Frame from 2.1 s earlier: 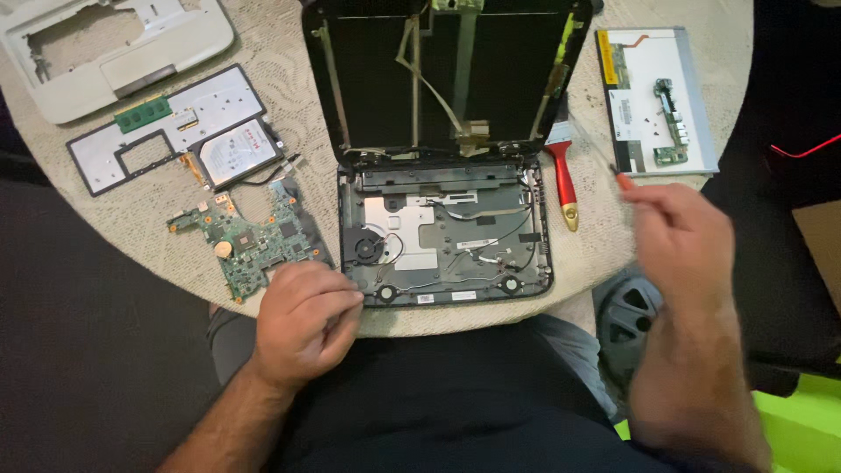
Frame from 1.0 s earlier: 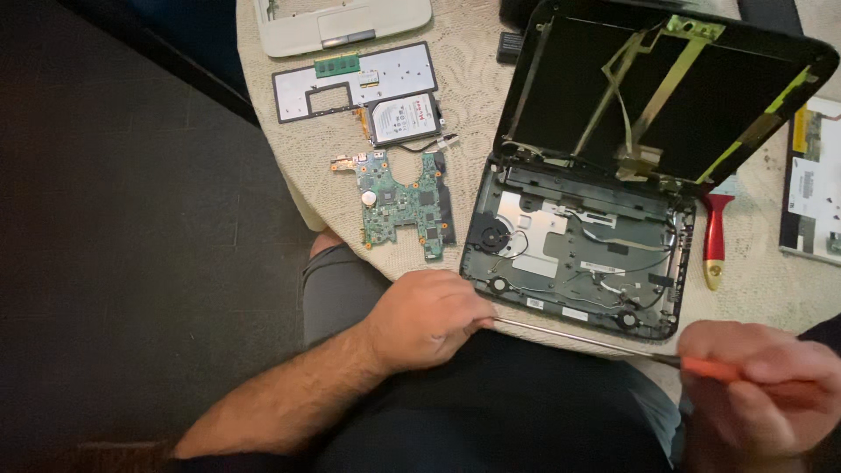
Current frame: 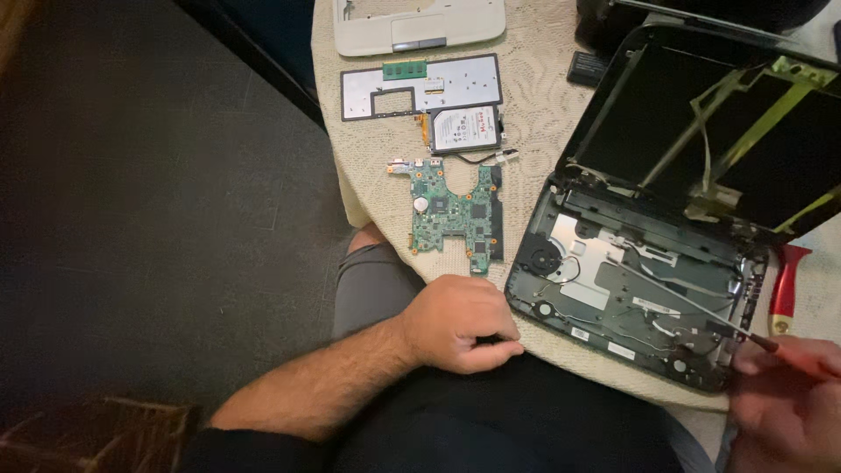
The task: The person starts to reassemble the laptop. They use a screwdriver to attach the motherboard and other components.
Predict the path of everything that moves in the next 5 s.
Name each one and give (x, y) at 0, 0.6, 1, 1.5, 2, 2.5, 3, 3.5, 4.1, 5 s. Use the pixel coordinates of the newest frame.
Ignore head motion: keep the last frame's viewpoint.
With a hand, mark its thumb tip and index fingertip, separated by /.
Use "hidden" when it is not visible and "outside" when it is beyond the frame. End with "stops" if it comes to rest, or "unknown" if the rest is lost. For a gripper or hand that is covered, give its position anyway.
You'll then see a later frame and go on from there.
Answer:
long screwdriver with orange handle: (760, 342) (749, 353) (740, 351) (743, 352) (745, 349) (745, 350) (775, 353) (782, 350) (773, 348) (772, 369)
left hand: (520, 343)/(512, 343) (495, 312)/(494, 316) (349, 113)/(351, 105) (360, 106)/(351, 107) (353, 102)/(350, 109) (343, 93)/(342, 93) (353, 106)/(354, 112) (393, 175)/(393, 174) (441, 266)/(439, 216) (469, 250)/(467, 213)
right hand: (759, 373)/(770, 351) (818, 378)/(825, 363) (776, 385)/(787, 365) (819, 397)/(812, 367) (823, 392)/(814, 367) (820, 392)/(812, 365) outside outside outside outside

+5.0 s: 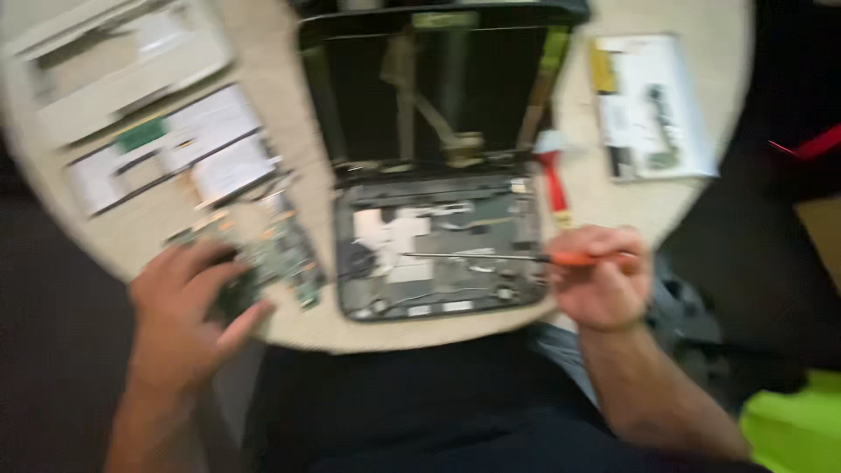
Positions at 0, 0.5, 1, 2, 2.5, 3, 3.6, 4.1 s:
long screwdriver with orange handle: (544, 259) (794, 230) (708, 146) (646, 214) (638, 225) (645, 239) (619, 251) (598, 260)
left hand: (270, 301)/(248, 268) (334, 333)/(324, 293) (474, 270)/(468, 251) (454, 234)/(462, 201) (454, 227)/(453, 222) (457, 232)/(457, 223) (458, 236)/(456, 228) (457, 238)/(456, 239)
right hand: (605, 265)/(593, 254) (835, 261)/outside (734, 150)/(752, 155) (720, 220)/(726, 199) (713, 235)/(714, 214) (720, 248)/(737, 228) (678, 266)/(703, 248) (651, 273)/(667, 262)

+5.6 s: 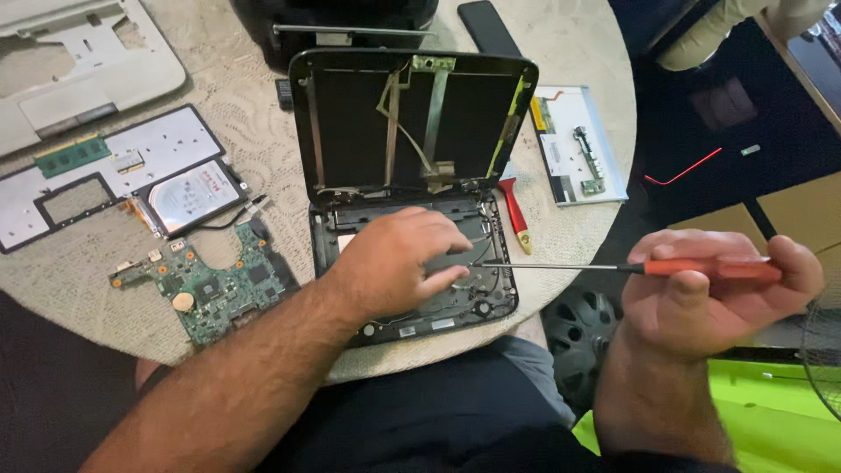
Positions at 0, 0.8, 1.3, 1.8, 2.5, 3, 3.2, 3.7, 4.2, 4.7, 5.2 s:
long screwdriver with orange handle: (632, 268) (626, 267) (616, 272) (604, 270) (446, 211) (443, 206) (442, 208) (441, 212) (436, 213) (428, 219) (422, 217)
left hand: (466, 274)/(467, 251) (465, 269)/(462, 266) (460, 272)/(459, 269) (460, 285)/(461, 252) (377, 227)/(385, 231) (356, 252)/(372, 263) (356, 253)/(385, 260) (351, 255)/(378, 264) (351, 259)/(377, 264) (375, 249)/(379, 260) (377, 250)/(387, 260)
right hand: (690, 280)/(766, 251) (685, 280)/(762, 252) (672, 287)/(747, 261) (658, 275)/(752, 250) (462, 202)/(509, 167) (467, 205)/(511, 161) (466, 206)/(510, 164) (466, 210)/(509, 169) (466, 216)/(498, 170) (449, 227)/(494, 189) (444, 232)/(482, 184)

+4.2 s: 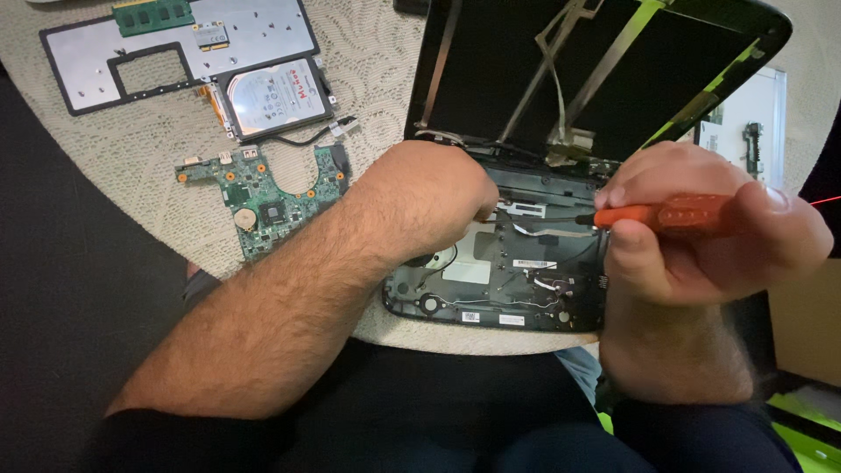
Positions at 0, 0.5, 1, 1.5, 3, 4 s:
long screwdriver with orange handle: (587, 219) (576, 227) (572, 224) (564, 226) (557, 212) (553, 206)
left hand: (427, 217)/(454, 230) (459, 215)/(459, 229) (461, 216)/(467, 230) (463, 215)/(464, 229) (563, 232)/(546, 212) (422, 202)/(438, 211)
right hand: (616, 229)/(755, 204) (591, 238)/(731, 231) (585, 245)/(717, 220) (625, 254)/(690, 209) (592, 233)/(656, 177) (620, 216)/(671, 159)

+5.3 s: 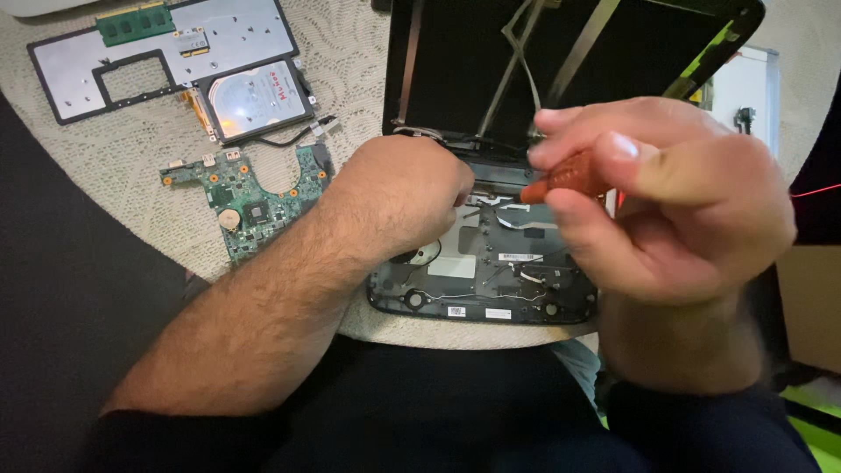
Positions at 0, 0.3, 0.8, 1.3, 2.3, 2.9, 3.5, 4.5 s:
long screwdriver with orange handle: (518, 197) (531, 187) (668, 163) (736, 259) (568, 210) (555, 211) (527, 213) (512, 183)
left hand: (432, 204)/(442, 213) (427, 205)/(436, 214) (420, 218)/(433, 231) (445, 216)/(436, 220) (415, 216)/(435, 221) (415, 220)/(436, 223) (425, 213)/(438, 219) (498, 215)/(475, 212)
right hand: (550, 195)/(602, 135) (538, 172)/(649, 105) (795, 109)/(747, 146) outside/(820, 253) (586, 228)/(709, 214) (574, 227)/(694, 207) (554, 259)/(590, 209) (535, 169)/(607, 90)

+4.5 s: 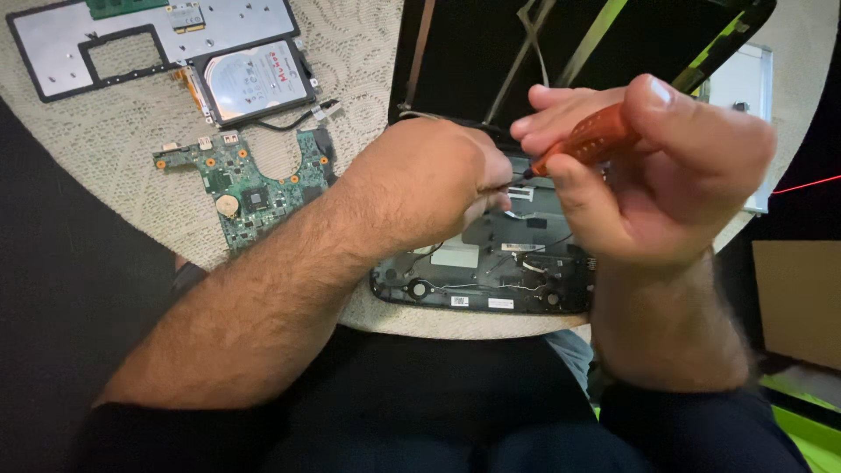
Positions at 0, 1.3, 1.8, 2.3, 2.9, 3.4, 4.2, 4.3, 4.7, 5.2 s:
long screwdriver with orange handle: (530, 172) outside outside outside (764, 268) (768, 276) (741, 277) (740, 282) (485, 300) (433, 297)
left hand: (502, 207)/(480, 203) (478, 206)/(463, 198) (492, 208)/(482, 198) (519, 226)/(524, 202) (538, 235)/(545, 227) (539, 234)/(542, 231) (523, 238)/(555, 163) (478, 196)/(500, 129) (382, 279)/(371, 266) (380, 276)/(375, 261)
right hand: (550, 159)/(637, 76) outside outside outside outside outside (828, 308)/outside (825, 306)/outside (513, 282)/(651, 305) (457, 300)/(522, 294)

